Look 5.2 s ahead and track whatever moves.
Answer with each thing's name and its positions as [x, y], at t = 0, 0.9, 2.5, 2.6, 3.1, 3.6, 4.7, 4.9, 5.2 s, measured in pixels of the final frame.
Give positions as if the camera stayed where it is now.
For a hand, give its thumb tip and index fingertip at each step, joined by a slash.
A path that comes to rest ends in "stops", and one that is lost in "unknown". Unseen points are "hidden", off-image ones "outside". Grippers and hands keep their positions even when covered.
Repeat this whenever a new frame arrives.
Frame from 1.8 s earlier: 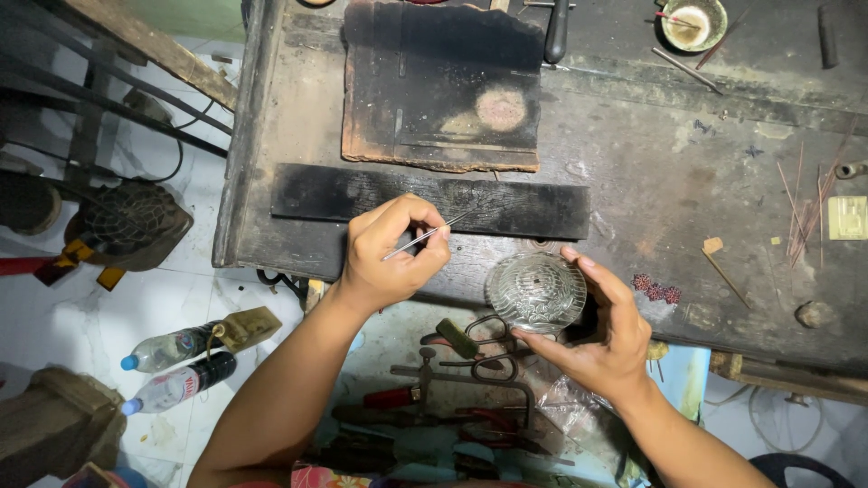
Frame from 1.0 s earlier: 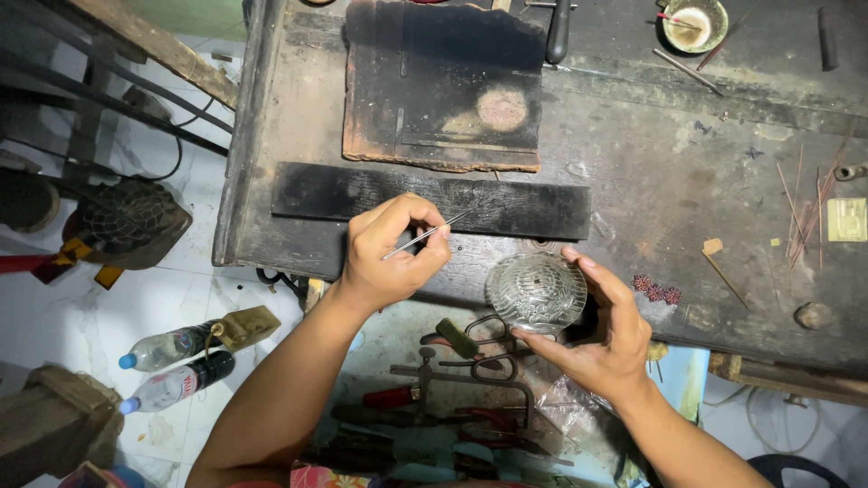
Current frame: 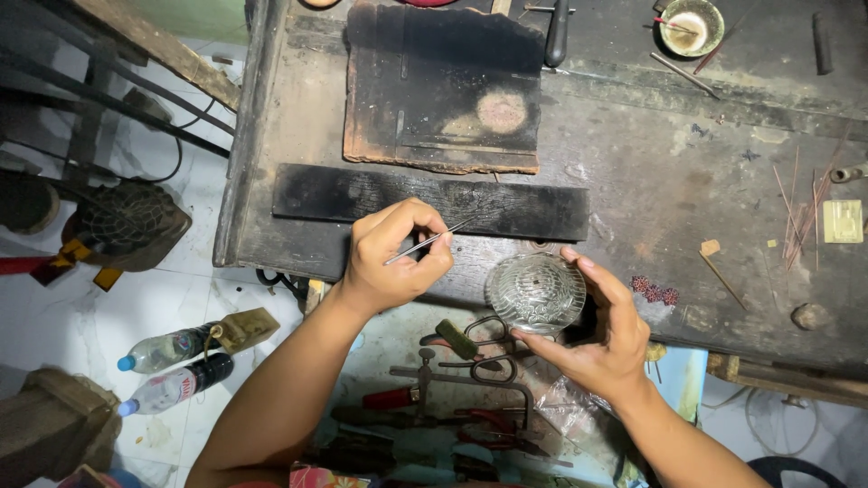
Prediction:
left hand: [447, 230]/[441, 239] [449, 228]/[442, 237] [447, 227]/[441, 236] [447, 227]/[441, 236] [448, 228]/[441, 237] [447, 227]/[442, 236] [432, 217]/[425, 228] [441, 227]/[433, 237] [446, 230]/[439, 239]

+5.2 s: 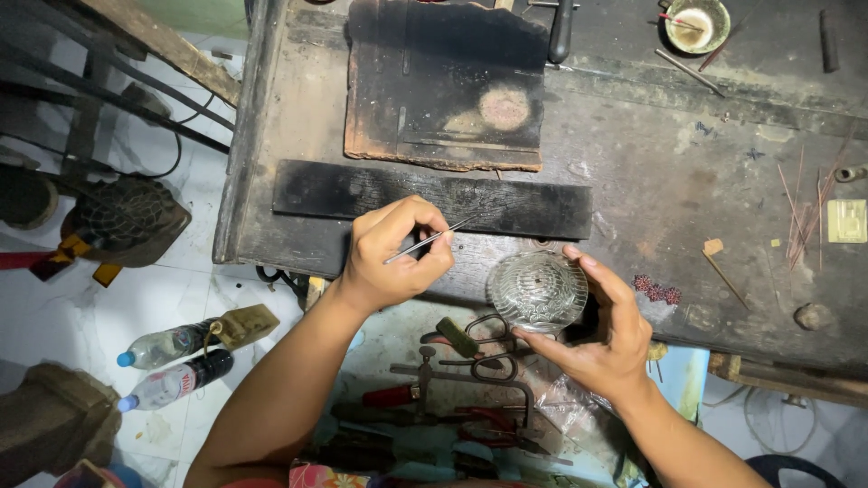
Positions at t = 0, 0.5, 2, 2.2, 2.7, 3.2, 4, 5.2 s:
clear ribbed glass dish: [537, 290] [537, 290] [644, 212] [644, 201] [634, 210] [676, 194] stops
metal tweezers: [427, 240] [428, 240] [460, 296] [458, 296] [461, 299] [459, 301] [458, 298] [493, 393]
small green cup with white inside: [696, 24] [696, 24] [696, 24] [696, 24] [696, 24] [696, 24] [696, 24] [522, 263]
thin red-handled brush: [679, 22] [679, 22] [679, 22] [679, 22] [679, 22] [679, 22] [679, 22] [503, 269]
left hand: [448, 228]/[441, 237] [450, 228]/[441, 236] [488, 319]/[488, 315] [486, 318]/[487, 314] [485, 319]/[483, 314] [486, 319]/[486, 314] [482, 316]/[477, 316] [471, 342]/[474, 340]
right hand: [523, 327]/[590, 260] [523, 327]/[590, 262] [608, 259]/[739, 184] [610, 248]/[735, 170] [591, 258]/[732, 183] [640, 233]/[768, 161] [675, 74]/outside [509, 301]/[574, 200]

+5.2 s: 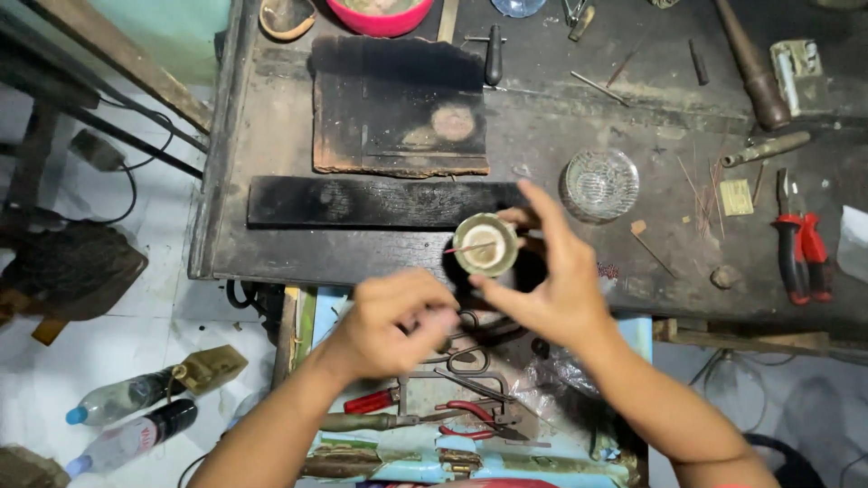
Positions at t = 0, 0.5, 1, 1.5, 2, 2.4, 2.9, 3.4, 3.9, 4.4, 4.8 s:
small green cup with white inside: [484, 245] [448, 258] stops
thin red-handled brush: [468, 248] [439, 258] [435, 251] [429, 254] [436, 256] [431, 255] [435, 254] [434, 255] [432, 255] [422, 251] [425, 252]
left hand: [447, 313]/[449, 311] [418, 270]/[416, 260] [406, 256]/[412, 256] [408, 259]/[414, 250] [413, 255]/[420, 254] [406, 253]/[413, 252] [410, 250]/[418, 256] [413, 258]/[416, 261] [406, 255]/[411, 257] stops
right hand: [476, 278]/[520, 182] [441, 288]/[485, 211] [466, 297]/[509, 230] [696, 274]/[727, 247] [705, 307]/[717, 276] [707, 323]/[730, 308] [714, 322]/[733, 317] [661, 320]/[666, 308] [496, 275]/[494, 260] [488, 262]/[487, 245] [490, 246]/[489, 233]

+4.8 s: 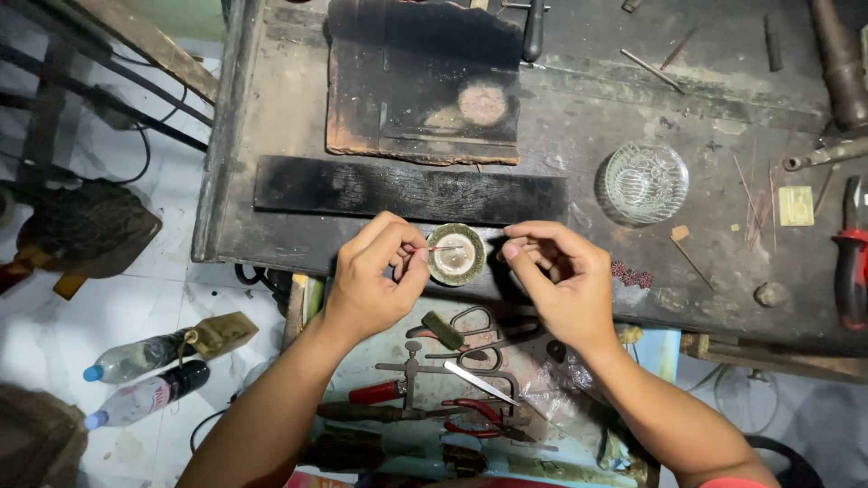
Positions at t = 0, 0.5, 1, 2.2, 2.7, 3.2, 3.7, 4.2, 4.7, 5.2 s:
thin red-handled brush: [441, 248] [444, 249] [443, 243] [447, 254] [448, 257] [445, 253] [438, 208] stops
left hand: [418, 247]/[423, 253] [421, 246]/[425, 252] [421, 243]/[423, 250] [429, 250]/[429, 258] [429, 251]/[429, 262] [424, 246]/[425, 256] [412, 207]/[416, 216] stops
right hand: [513, 246]/[512, 231] [525, 247]/[524, 243] [530, 249]/[538, 236] [538, 243]/[542, 236] [540, 245]/[549, 234] [532, 239]/[547, 229] [496, 196]/[513, 185] [487, 190]/[501, 190] stops

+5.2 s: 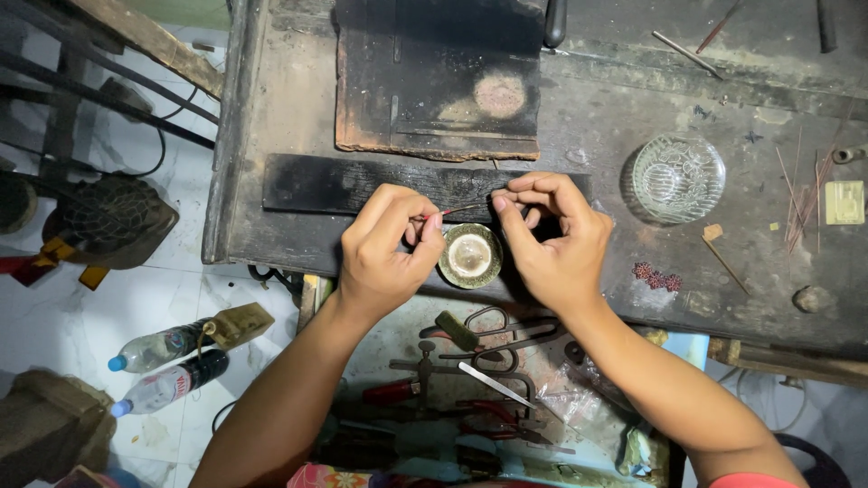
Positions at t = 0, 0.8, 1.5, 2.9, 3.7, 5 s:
thin red-handled brush: [456, 210] [456, 210] [456, 210] [459, 247] [463, 256] [461, 211]
left hand: [430, 210]/[434, 219] [431, 211]/[435, 220] [432, 211]/[434, 220] [439, 241]/[438, 251] [447, 249]/[447, 258] [437, 210]/[441, 217]
right hand: [502, 193]/[516, 191] [502, 193]/[516, 194] [501, 194]/[514, 192] [533, 212]/[547, 209] [537, 211]/[552, 210] [520, 204]/[535, 197]

